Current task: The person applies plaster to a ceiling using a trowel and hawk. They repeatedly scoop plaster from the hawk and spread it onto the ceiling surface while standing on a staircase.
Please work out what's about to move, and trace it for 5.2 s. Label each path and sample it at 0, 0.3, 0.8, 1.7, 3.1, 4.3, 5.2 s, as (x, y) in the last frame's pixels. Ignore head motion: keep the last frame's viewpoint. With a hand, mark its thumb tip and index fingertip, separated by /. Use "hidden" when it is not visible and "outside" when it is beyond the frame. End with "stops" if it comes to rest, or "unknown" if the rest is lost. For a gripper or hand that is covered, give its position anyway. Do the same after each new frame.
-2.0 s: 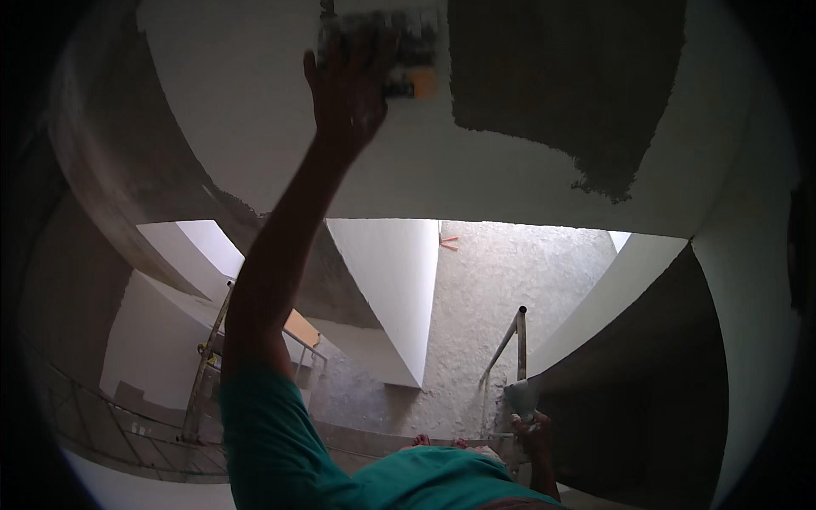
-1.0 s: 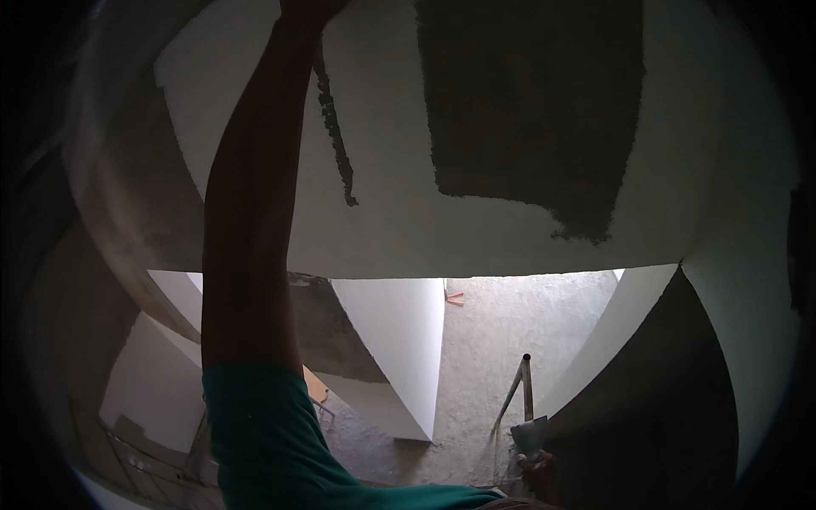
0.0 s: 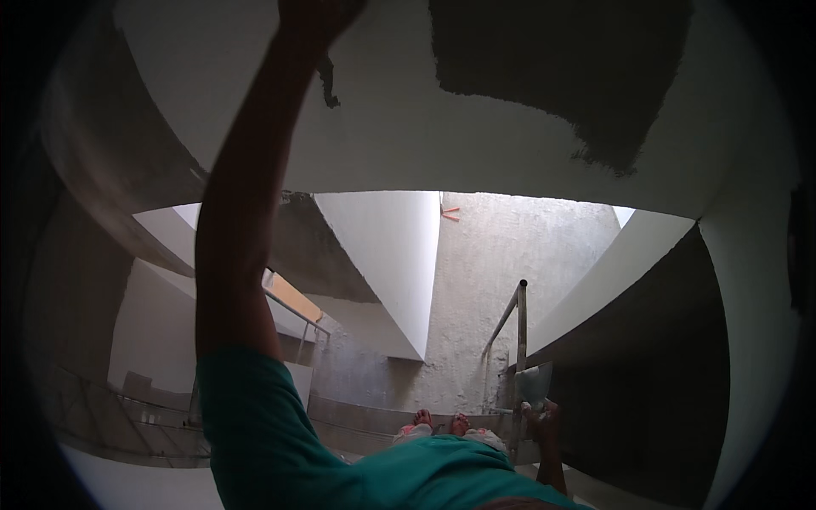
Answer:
wide plastering blade with orange grip: hidden (383, 92) (365, 126) hidden (401, 325) (434, 211) hidden
small metal putty knife: (535, 386) (537, 390) (533, 391) (533, 386) (475, 339) (530, 403) (503, 406)
left hand: outside (372, 122)/(398, 72) (359, 146)/(375, 96) outside (412, 353)/(398, 329) (421, 235)/(439, 197) (365, 114)/(391, 70)
right hand: (526, 409)/(536, 405) (528, 412)/(534, 412) (526, 408)/(531, 407) (521, 409)/(529, 406) (475, 370)/(481, 359) (527, 422)/(537, 411) (494, 425)/(499, 423)

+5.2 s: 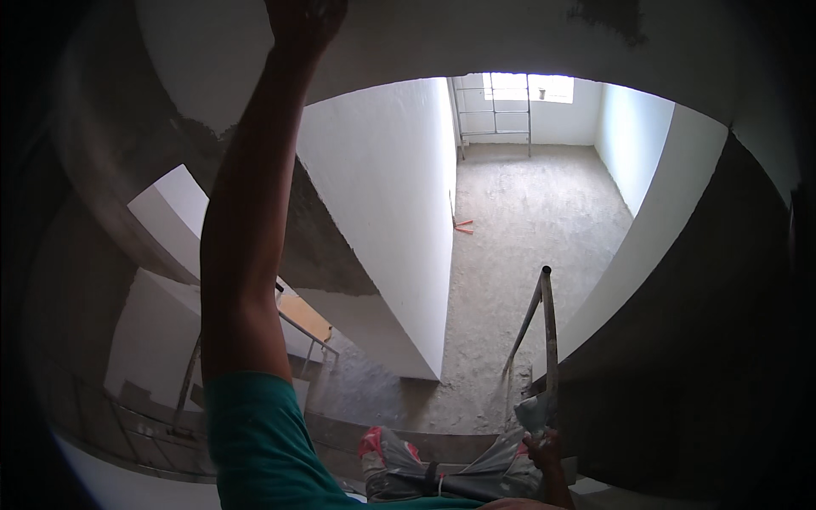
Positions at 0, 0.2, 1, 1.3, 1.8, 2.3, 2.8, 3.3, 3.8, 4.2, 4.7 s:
wide plastering blade with orange grip: hidden hidden (403, 159) (411, 302) (424, 341) outside (339, 58) (359, 150) (315, 480) (290, 476) (293, 507)
small metal putty knife: (534, 416) (532, 414) (542, 408) (508, 344) (498, 303) (522, 392) (533, 397) (553, 396) (483, 398) (388, 386) (376, 388)
left hand: outside outside (397, 194)/(394, 150) (414, 334)/(395, 302) (417, 356)/(429, 323) outside outside (356, 178)/(368, 133) (316, 489)/(317, 484) (290, 486)/(288, 487) outside
right hand: (524, 441)/(531, 438) (521, 441)/(528, 437) (530, 437)/(544, 429) (502, 381)/(513, 368) (496, 353)/(510, 339) (513, 427)/(524, 429) (524, 429)/(531, 426) (543, 431)/(550, 428) (472, 439)/(484, 430) (382, 427)/(397, 421) (380, 415)/(384, 411)

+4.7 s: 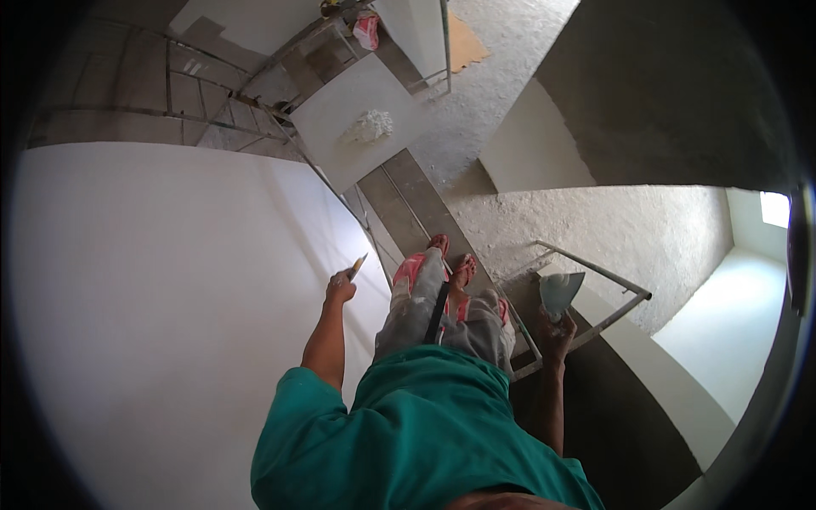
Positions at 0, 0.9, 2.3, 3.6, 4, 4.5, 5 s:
wide plastering blade with orange grip: (357, 266) (360, 149) (376, 165) (369, 165) (380, 153) (386, 130) (452, 148)
small metal putty knife: (558, 295) (491, 215) (476, 185) (474, 188) (478, 190) (427, 152) (482, 174)
left hand: (349, 282)/(353, 268) (356, 159)/(362, 147) (368, 171)/(368, 166) (361, 170)/(361, 165) (375, 162)/(375, 156) (384, 148)/(376, 129) (442, 165)/(461, 143)
right hand: (543, 314)/(547, 313) (478, 229)/(483, 229) (470, 198)/(475, 198) (469, 203)/(474, 198) (470, 206)/(479, 201) (428, 172)/(433, 169) (467, 197)/(484, 196)

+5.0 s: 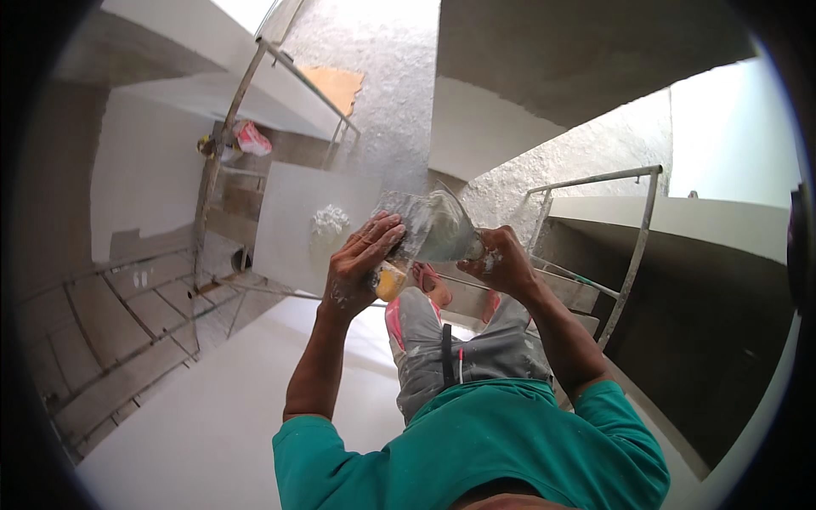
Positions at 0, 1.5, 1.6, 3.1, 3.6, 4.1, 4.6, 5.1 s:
wide plastering blade with orange grip: (396, 240) (746, 315) (747, 315) hidden hidden hidden hidden hidden
small metal putty knife: (449, 232) (763, 270) (748, 260) (725, 305) (712, 297) (728, 310) (710, 316) (691, 302)
left hand: (401, 264)/(400, 228) (740, 331)/(737, 320) (742, 328)/(741, 315) unknown
right hand: (453, 271)/(470, 254) (754, 307)/(748, 284) (730, 301)/(742, 273) (718, 322)/(718, 322) (701, 312)/(709, 316) (721, 322)/(721, 330) (699, 329)/(706, 332) (681, 320)/(687, 323)

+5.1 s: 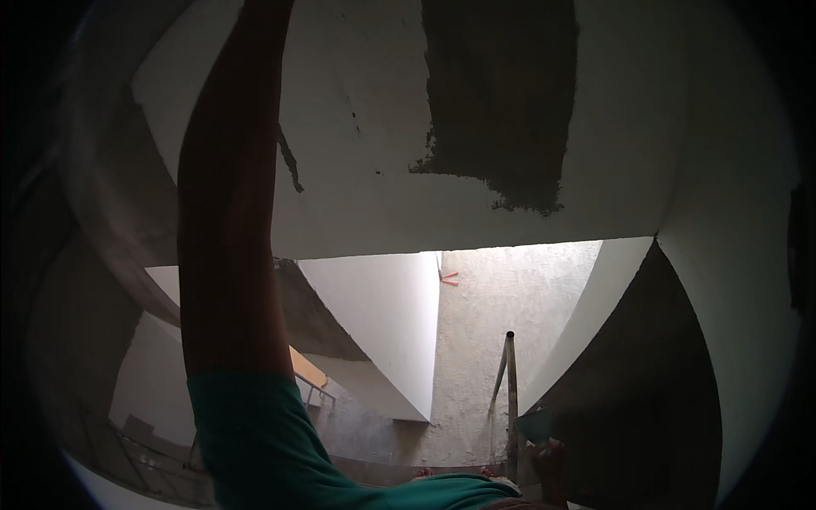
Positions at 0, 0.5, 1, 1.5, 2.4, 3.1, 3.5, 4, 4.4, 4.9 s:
wide plastering blade with orange grip: (405, 212) (402, 211) (399, 210) (425, 370) (425, 405) (284, 51) (350, 32) (352, 82) (353, 113) (359, 126)
small metal putty knife: (537, 427) (544, 426) (556, 421) (514, 395) (478, 362) (539, 391) (549, 415) (541, 416) (556, 417) (562, 424)
left hand: outside outside (392, 229)/(408, 192) (427, 392)/(414, 372) (414, 418)/(416, 405) (298, 85)/(291, 68) (346, 31)/(364, 2) outside (342, 132)/(362, 99) (350, 152)/(361, 110)
right hand: (531, 446)/(549, 444) (536, 446)/(554, 439) (550, 442)/(567, 432) (516, 423)/(528, 408) (481, 389)/(492, 353) (535, 413)/(543, 410) (542, 433)/(546, 435) (526, 440)/(542, 433) (542, 439)/(545, 442) (548, 445)/(558, 443)

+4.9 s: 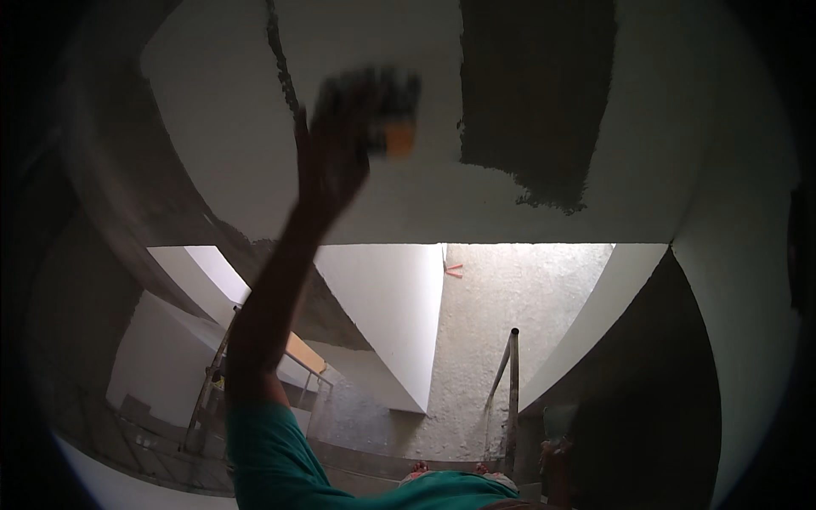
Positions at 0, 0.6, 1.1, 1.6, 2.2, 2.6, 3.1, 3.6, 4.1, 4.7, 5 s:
wide plastering blade with orange grip: (370, 112) (388, 183) (400, 229) (424, 362) (422, 384) (395, 379) (394, 369) (254, 2) (263, 46) (277, 100) (302, 199)
small metal putty knife: (558, 423) (554, 429) (559, 423) (495, 386) (473, 385) (468, 366) (477, 359) (504, 424) (506, 437) (516, 432) (528, 433)
left hand: (358, 140)/(374, 94) outside (389, 251)/(407, 218) (422, 388)/(414, 368) (428, 410)/(430, 397) (401, 399)/(402, 382) (380, 383)/(383, 365) (235, 16)/outside (247, 4)/outside (271, 121)/(285, 89) (301, 207)/(313, 177)
right hand: (545, 445)/(554, 442) (540, 450)/(547, 450) (547, 444)/(560, 438) (501, 414)/(515, 383) (486, 409)/(489, 382) (477, 395)/(484, 359) (462, 381)/(463, 354) (506, 441)/(502, 442) (494, 459)/(506, 454) (509, 454)/(522, 452) (519, 459)/(539, 452)

